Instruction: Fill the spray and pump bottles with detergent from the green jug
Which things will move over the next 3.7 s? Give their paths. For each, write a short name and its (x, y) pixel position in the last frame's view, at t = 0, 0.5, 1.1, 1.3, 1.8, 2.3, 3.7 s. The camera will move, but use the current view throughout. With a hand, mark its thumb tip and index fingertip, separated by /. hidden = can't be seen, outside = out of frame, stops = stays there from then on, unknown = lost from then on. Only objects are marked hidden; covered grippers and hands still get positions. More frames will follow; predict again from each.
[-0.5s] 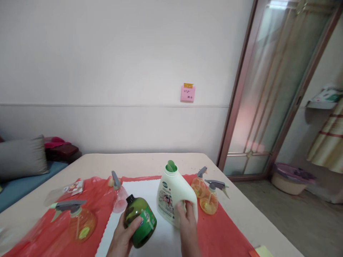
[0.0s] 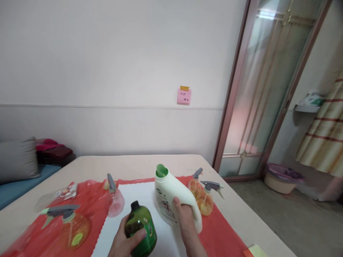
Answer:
dark green bottle: (141, 230) (147, 235) (160, 240) stops
left hand: (142, 226)/(135, 212) (155, 251)/(144, 217) outside/(156, 225) outside/(154, 222) outside/(154, 223) stops

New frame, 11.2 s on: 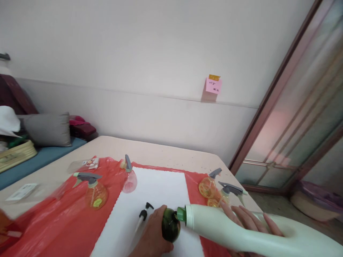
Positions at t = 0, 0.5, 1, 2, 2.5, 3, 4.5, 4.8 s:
dark green bottle: (170, 225) (164, 218) (168, 221) (170, 216) (180, 222) (178, 225) (169, 221) (171, 220)
black pump head with white tube: (143, 214) (143, 214) (143, 214) (143, 214) (143, 214) (135, 186) (155, 197) (157, 198)
pale green detergent jug: hidden hidden (208, 204) (193, 191) stops
left hand: (167, 248)/(165, 208) (166, 232)/(163, 200) (169, 242)/(163, 203) (175, 230)/(165, 197) (145, 206)/(142, 204) (139, 187)/(137, 189) (160, 202)/(157, 197) (161, 204)/(160, 192)

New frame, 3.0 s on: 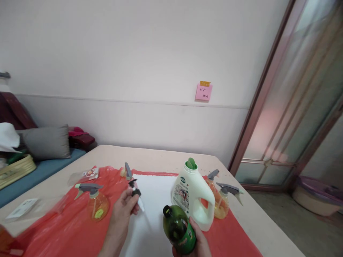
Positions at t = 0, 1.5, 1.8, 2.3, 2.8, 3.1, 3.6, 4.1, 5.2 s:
dark green bottle: (180, 229) (171, 225) (172, 225) (164, 234) (163, 234) (163, 235) (164, 234) (157, 237) (163, 248)
black pump head with white tube: (136, 193) (155, 202) (157, 203) (153, 204) (153, 203) (151, 205) (154, 204) (152, 204) (163, 220)
left hand: (139, 193)/(138, 196) (160, 206)/(157, 202) (161, 208)/(160, 197) (156, 206)/(155, 198) (155, 205)/(156, 199) (156, 207)/(156, 203) (157, 206)/(157, 202) (155, 206)/(156, 206) (160, 216)/(168, 216)
right hand: (185, 214)/(180, 222) (179, 212)/(173, 212) (181, 210)/(173, 215) (174, 217)/(159, 227) (175, 217)/(158, 227) (173, 219)/(159, 228) (175, 217)/(159, 231) unknown

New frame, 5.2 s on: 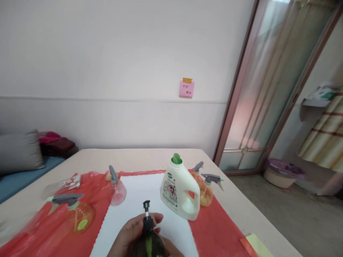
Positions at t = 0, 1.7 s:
dark green bottle: (149, 248) (163, 240)
black pump head with white tube: (148, 220) (160, 212)
right hand: outside/(143, 245) outside/(165, 219)

